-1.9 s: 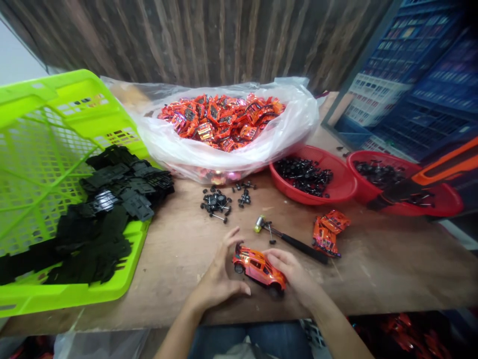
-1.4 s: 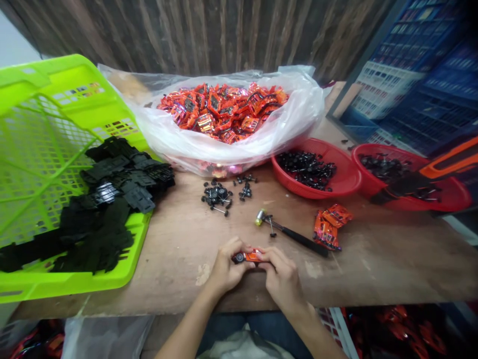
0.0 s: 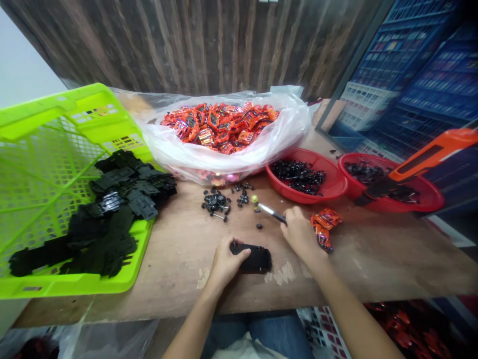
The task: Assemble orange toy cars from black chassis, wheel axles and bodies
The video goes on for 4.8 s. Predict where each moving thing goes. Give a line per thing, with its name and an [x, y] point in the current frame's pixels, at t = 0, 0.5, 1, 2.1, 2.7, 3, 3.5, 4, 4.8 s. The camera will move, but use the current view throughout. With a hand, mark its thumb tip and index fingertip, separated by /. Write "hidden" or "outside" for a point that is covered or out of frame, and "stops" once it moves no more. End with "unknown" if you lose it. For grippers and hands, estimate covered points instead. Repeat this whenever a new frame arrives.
orange toy car: [252, 257] [245, 252] [245, 248] [348, 231] [338, 229] stops
small hammer with black handle: [278, 216] [283, 278] [284, 270] [244, 226] stops
black car chassis: hidden hidden hidden hidden [195, 245] [192, 230] [202, 244] [220, 253] [218, 260]
wheel axle with black wheels: hidden hidden hidden hidden [237, 200] [242, 214] [241, 251] [241, 238] [224, 243]
left hand: [247, 252]/[242, 246] [239, 245]/[236, 240] [240, 241]/[235, 227] [147, 239]/[124, 236] [199, 241]/[201, 231] [189, 237]/[184, 231] [203, 239]/[212, 233] [222, 245]/[222, 243] [222, 254]/[224, 250]
right hand: [285, 222]/[286, 220] [295, 300]/[287, 286] [290, 285]/[281, 272] [349, 236]/[352, 231] [242, 202]/[238, 198] [245, 219]/[235, 211] [241, 255]/[240, 253] [240, 247]/[241, 238] [227, 248]/[221, 234]

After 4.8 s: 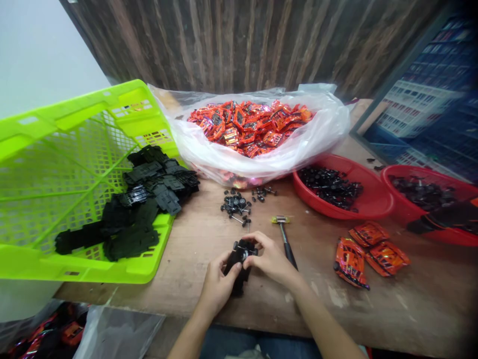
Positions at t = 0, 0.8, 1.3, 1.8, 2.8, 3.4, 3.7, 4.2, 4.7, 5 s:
black car chassis: [239, 267] [229, 238] [231, 237] [232, 243] [221, 244] [239, 247] [255, 260] hidden hidden hidden
orange car body: hidden hidden hidden [252, 134] [262, 235] [272, 247] [267, 256] [268, 255] [268, 277] [279, 280]
wheel axle with black wheels: [245, 249] [216, 233] [218, 229] [217, 232] [209, 231] [231, 229] hidden hidden hidden hidden
wheel axle with black wheels: hidden hidden hidden hidden hidden hidden [230, 230] [230, 230] [230, 230] [227, 214]
left hand: [244, 262]/[245, 258] [230, 234]/[222, 231] [231, 229]/[223, 225] [228, 236]/[222, 234] [222, 238]/[213, 230] [236, 240]/[226, 228] [257, 251]/[251, 236] [269, 255]/[260, 242] [259, 279]/[254, 257] [235, 246]/[232, 229]
right hand: [248, 256]/[243, 240] [242, 241]/[249, 223] [250, 217]/[253, 199] [256, 126]/[258, 127] [272, 250]/[264, 240] [272, 254]/[279, 242] [266, 259]/[272, 242] [267, 264]/[277, 243] [272, 261]/[270, 252] [273, 256]/[273, 249]

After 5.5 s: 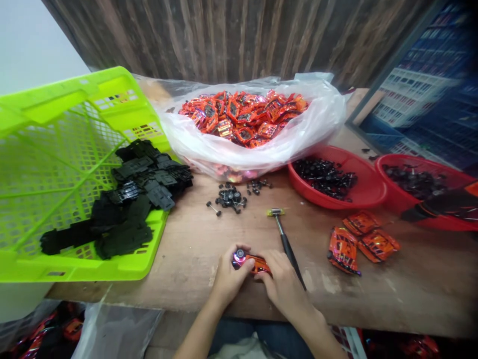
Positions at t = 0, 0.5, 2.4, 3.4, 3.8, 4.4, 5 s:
small hammer with black handle: [287, 246] [287, 246] hidden [293, 265] stops
orange car body: [252, 263] [256, 270] hidden [275, 270] [258, 256] [263, 262] [259, 263]
left hand: [252, 260]/[248, 249] [253, 281]/[246, 246] [244, 244]/[240, 237] [257, 274]/[277, 259] [247, 262]/[254, 251] [252, 264]/[261, 255] [252, 262]/[256, 254]
right hand: [264, 271]/[256, 259] [264, 255]/[257, 257] unknown

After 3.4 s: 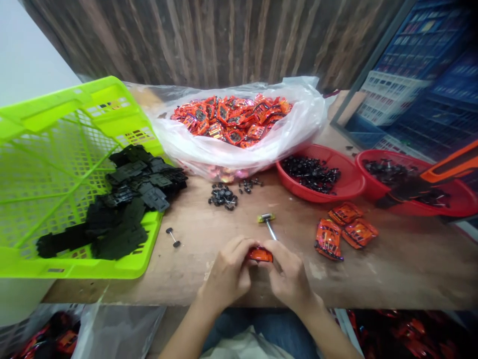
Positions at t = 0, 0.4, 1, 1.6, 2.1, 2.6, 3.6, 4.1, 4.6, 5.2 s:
orange car body: [260, 255] [246, 246] [247, 249] [245, 248] [316, 247] [379, 246] [374, 251] stops
black car chassis: hidden hidden hidden hidden hidden hidden [207, 217] [206, 242] [216, 253] [234, 248]
wheel axle with black wheels: [173, 237] [173, 237] [173, 237] [173, 237] [181, 227] [210, 202] [210, 202] [210, 202] hidden hidden
wheel axle with black wheels: hidden hidden hidden hidden hidden hidden [243, 221] [244, 233] [224, 234] [239, 229]
left hand: [246, 262]/[262, 246] [238, 253]/[244, 243] [242, 254]/[250, 245] [242, 253]/[245, 244] [189, 232]/[190, 226] [138, 233]/[136, 219] [209, 220]/[205, 219] [212, 222]/[212, 216] [222, 244]/[211, 221] [237, 242]/[225, 222]
right hand: [266, 259]/[259, 247] [266, 252]/[265, 232] [259, 264]/[257, 245] [242, 253]/[242, 249] unknown

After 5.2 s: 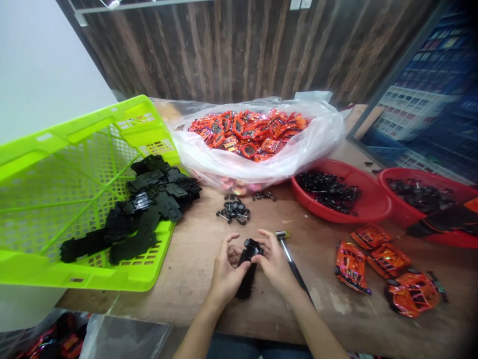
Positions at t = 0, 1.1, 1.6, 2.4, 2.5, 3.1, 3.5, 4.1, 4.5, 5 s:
black car chassis: [248, 267] [230, 244] [236, 240] [234, 234] [238, 223] [235, 245] [231, 245] [226, 245] [242, 257] [264, 272]
orange car body: hidden hidden hidden hidden hidden hidden [289, 128] [256, 255] [276, 253] [275, 265]
wheel axle with black wheels: [253, 246] [217, 236] [224, 235] [220, 228] [223, 216] [220, 234] [218, 233] [215, 233] [234, 240] hidden
wheel axle with black wheels: hidden [253, 208] [252, 243] [244, 239] [246, 226] [244, 251] [240, 253] [234, 255] [246, 270] hidden
left hand: [252, 262]/[239, 238] [226, 242]/[217, 239] [239, 238]/[226, 238] [230, 230]/[219, 229] [234, 219]/[222, 216] [232, 238]/[222, 235] unknown
right hand: [258, 256]/[255, 236] [247, 211]/[248, 211] [252, 257]/[250, 260] [273, 149]/[270, 147] [268, 140]/[271, 138] [268, 140]/[272, 138] [278, 132]/[279, 130] [254, 268]/[266, 246] [270, 261]/[279, 253] [267, 270]/[277, 252]

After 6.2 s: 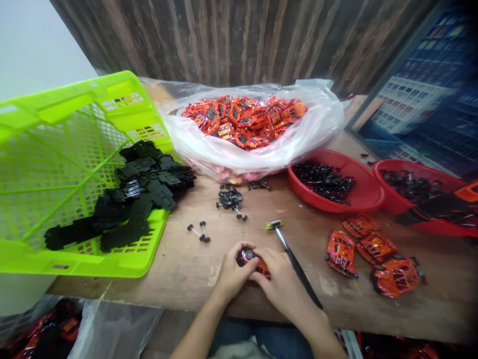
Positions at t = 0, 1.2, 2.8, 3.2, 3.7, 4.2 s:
small hammer with black handle: [293, 260] [293, 260] [311, 302] [293, 257] stops
orange car body: [254, 262] [253, 259] hidden [276, 257] [299, 268] hidden
left hand: [257, 259]/[255, 248] [254, 266]/[253, 257] [250, 250]/[246, 245] [270, 268]/[281, 247] [276, 271]/[285, 250] [152, 228]/[135, 218]
right hand: [259, 267]/[251, 254] [268, 272]/[260, 268] [320, 342]/[309, 351] [284, 264]/[282, 241] [320, 274]/[310, 256] unknown

